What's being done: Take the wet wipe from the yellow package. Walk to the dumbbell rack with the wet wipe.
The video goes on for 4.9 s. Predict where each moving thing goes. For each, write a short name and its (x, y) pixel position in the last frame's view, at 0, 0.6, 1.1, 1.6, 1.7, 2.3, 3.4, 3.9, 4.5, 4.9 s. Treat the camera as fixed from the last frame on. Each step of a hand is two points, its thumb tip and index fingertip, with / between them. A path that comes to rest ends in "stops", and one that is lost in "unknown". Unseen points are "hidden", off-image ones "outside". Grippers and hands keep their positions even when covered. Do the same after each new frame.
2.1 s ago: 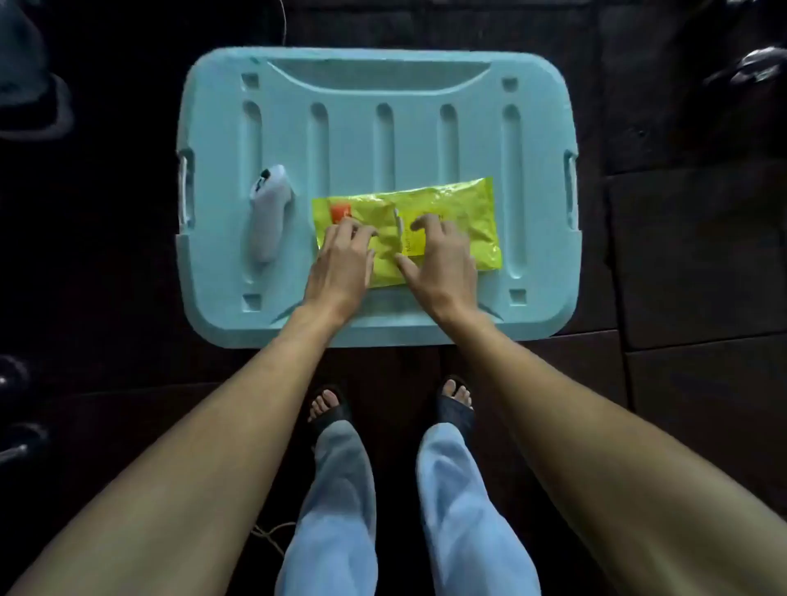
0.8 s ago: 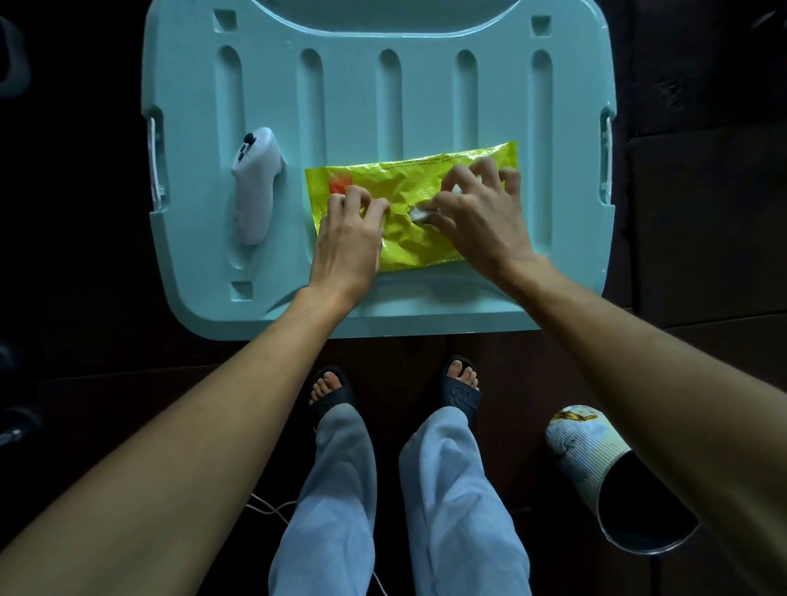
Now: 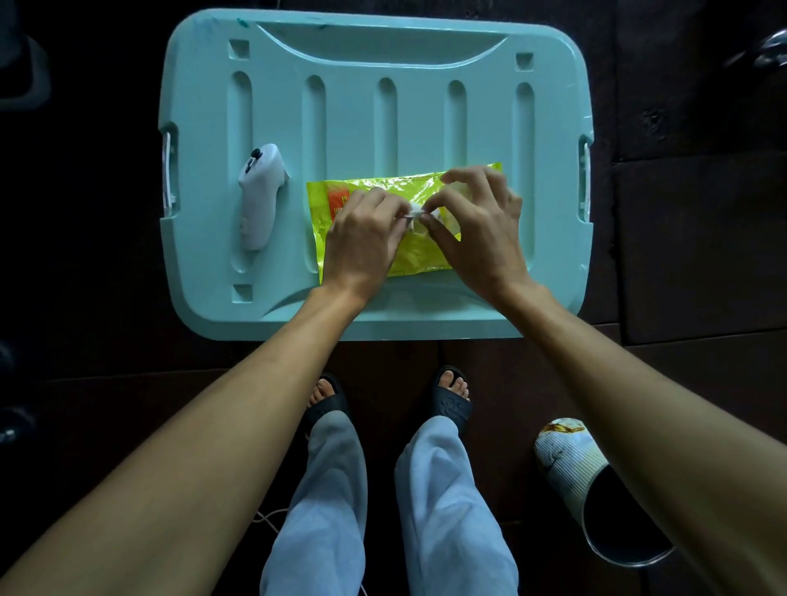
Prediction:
white wet wipe: (416, 214) (379, 230) (349, 220) (351, 214) (354, 215) (368, 206) hidden hidden hidden hidden
left hand: (406, 217)/(401, 214) (361, 253)/(360, 222) (343, 217)/(327, 204) (353, 248)/(349, 215) (349, 251)/(350, 215) (351, 219)/(356, 186) unknown
right hand: (422, 212)/(429, 210) (433, 232)/(443, 185) (412, 236)/(427, 189) (381, 266)/(392, 218) (379, 266)/(390, 219) (396, 226)/(403, 181) unknown

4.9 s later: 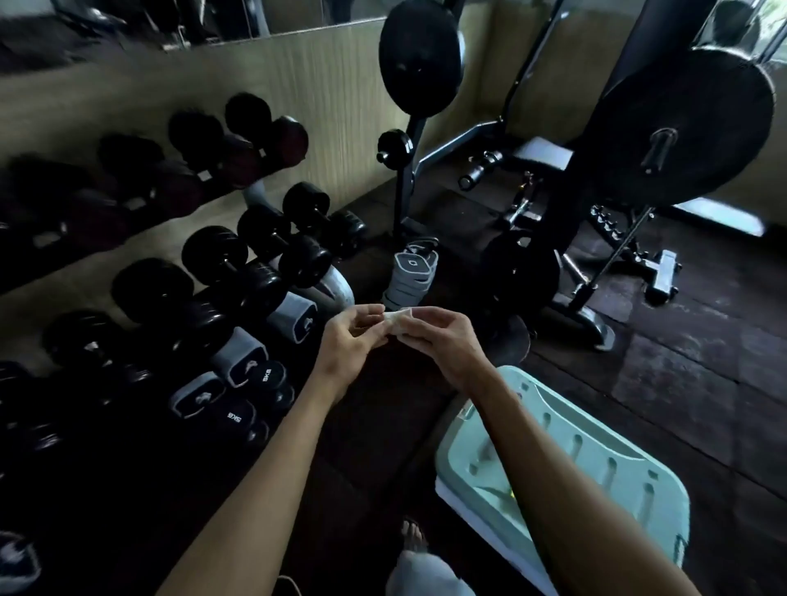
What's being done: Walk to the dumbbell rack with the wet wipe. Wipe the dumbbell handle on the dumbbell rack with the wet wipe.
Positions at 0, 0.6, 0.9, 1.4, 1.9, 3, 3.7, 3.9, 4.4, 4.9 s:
white wet wipe: (396, 321) (367, 200) (353, 169) (312, 125) (305, 113) (273, 117) (268, 124) (278, 129) (272, 121) (269, 121)
left hand: (390, 322)/(383, 310) (363, 199)/(356, 194) (350, 174)/(347, 171) (305, 128)/(303, 125) (286, 113)/(284, 109) (252, 101)/(241, 89) stops
right hand: (404, 318)/(399, 315) (369, 199)/(368, 197) (356, 167)/(355, 164) (313, 125)/(312, 124) (306, 113)/(305, 112) (271, 118)/(274, 115) (269, 123)/(269, 126) (278, 131)/(278, 130) (272, 124)/(273, 121) (269, 121)/(270, 123)

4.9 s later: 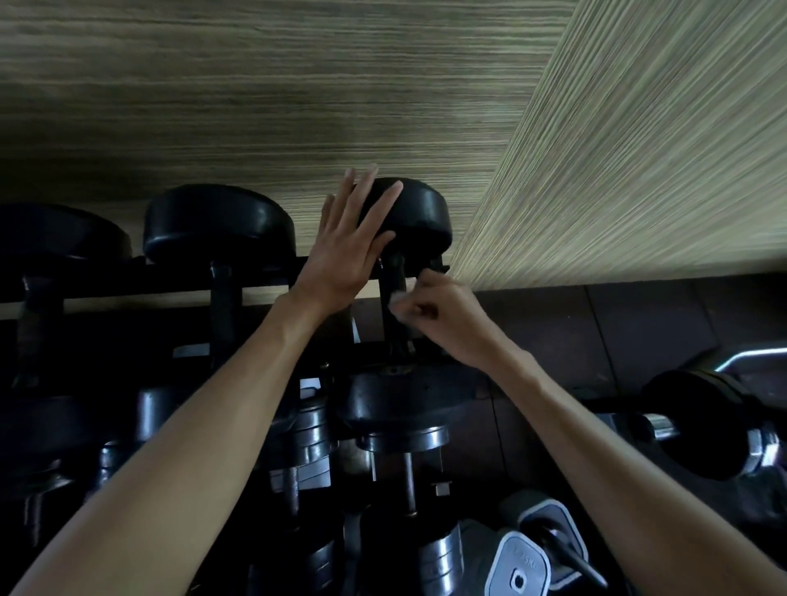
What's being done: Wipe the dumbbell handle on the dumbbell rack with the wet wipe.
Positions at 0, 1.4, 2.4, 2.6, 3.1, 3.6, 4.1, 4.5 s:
white wet wipe: (401, 305) (400, 282) (410, 307) (387, 291) (395, 313) (397, 332) (394, 325) (401, 320)
left hand: (388, 229)/(391, 184) (372, 229)/(377, 184) (361, 244)/(362, 195) (360, 245)/(363, 194) (358, 246)/(361, 195) (364, 237)/(363, 195) (365, 235)/(365, 196) (384, 290)/(375, 244)
right hand: (401, 308)/(400, 312) (405, 278)/(400, 278) (416, 302)/(410, 300) (393, 295)/(382, 292) (405, 310)/(396, 313) (409, 331)/(398, 329) (402, 319)/(392, 318) (410, 319)/(401, 314)

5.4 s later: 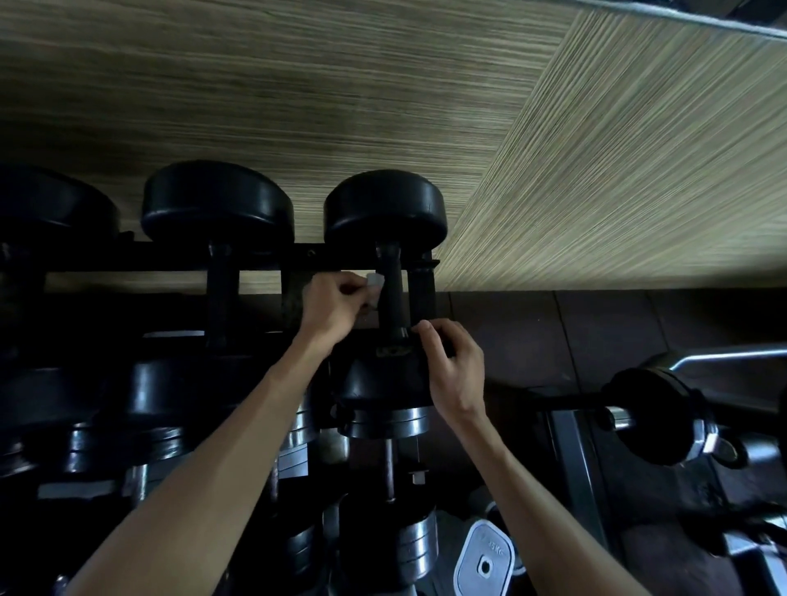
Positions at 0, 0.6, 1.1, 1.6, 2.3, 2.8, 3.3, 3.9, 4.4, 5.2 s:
white wet wipe: (373, 289) (369, 276) (367, 271) (369, 271) (377, 276) (374, 261) (382, 325) (359, 334) (191, 359) (176, 350)
left hand: (375, 287)/(374, 286) (370, 278)/(376, 273) (368, 274)/(369, 268) (367, 277)/(370, 269) (376, 283)/(373, 279) (376, 266)/(370, 264) (382, 331)/(375, 322) (366, 352)/(357, 324) (170, 341)/(179, 336) (120, 364)/(139, 340)
right hand: (426, 321)/(412, 333) (433, 325)/(413, 337) (436, 327)/(414, 337) (437, 327)/(414, 337) (440, 330)/(416, 337) (440, 330)/(417, 338) (432, 329)/(413, 337) (367, 313)/(372, 317) (192, 364)/(197, 352) (183, 341)/(187, 339)

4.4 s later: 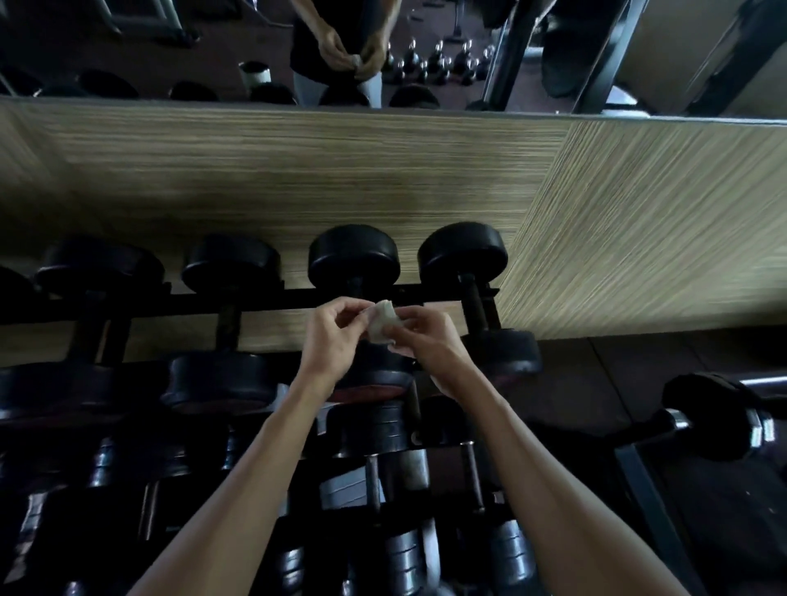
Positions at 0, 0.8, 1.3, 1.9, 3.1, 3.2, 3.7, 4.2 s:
white wet wipe: (382, 322) (364, 324) (378, 301) (377, 327) (372, 294) (375, 325) (375, 334) (371, 325)
left hand: (375, 308)/(376, 307) (327, 336)/(334, 324) (344, 315)/(347, 304) (345, 314)/(349, 307) (346, 314)/(345, 308) (346, 314)/(345, 308) (347, 313)/(347, 308) (340, 318)/(342, 316)
right hand: (382, 325)/(381, 320) (369, 317)/(372, 315) (376, 296)/(379, 298) (383, 330)/(382, 334) (373, 294)/(367, 300) (380, 325)/(374, 331) (379, 339)/(370, 340) (378, 327)/(371, 324)

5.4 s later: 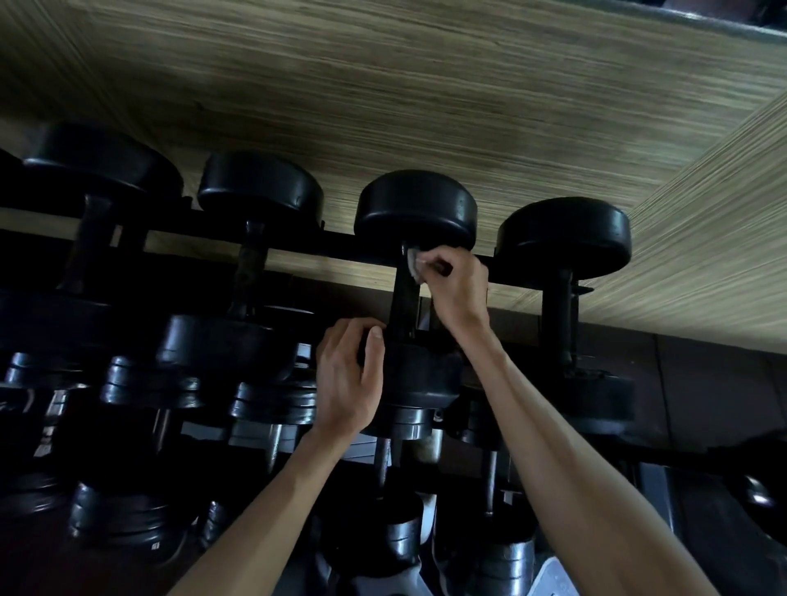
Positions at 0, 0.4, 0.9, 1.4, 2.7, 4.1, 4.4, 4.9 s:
white wet wipe: (416, 264) (408, 314) (421, 298) (406, 296) (414, 293) (384, 300) (392, 294) (398, 300)
left hand: (371, 327)/(383, 329) (378, 314)/(379, 303) (421, 297)/(425, 292) (407, 282)/(403, 281) (424, 310)/(413, 271) (383, 293)/(394, 297) (400, 294)/(396, 298) (403, 308)/(402, 309)
right hand: (421, 264)/(416, 265) (416, 315)/(408, 307) (426, 293)/(445, 279) (414, 301)/(419, 280) (441, 282)/(436, 260) (437, 333)/(415, 339) stops

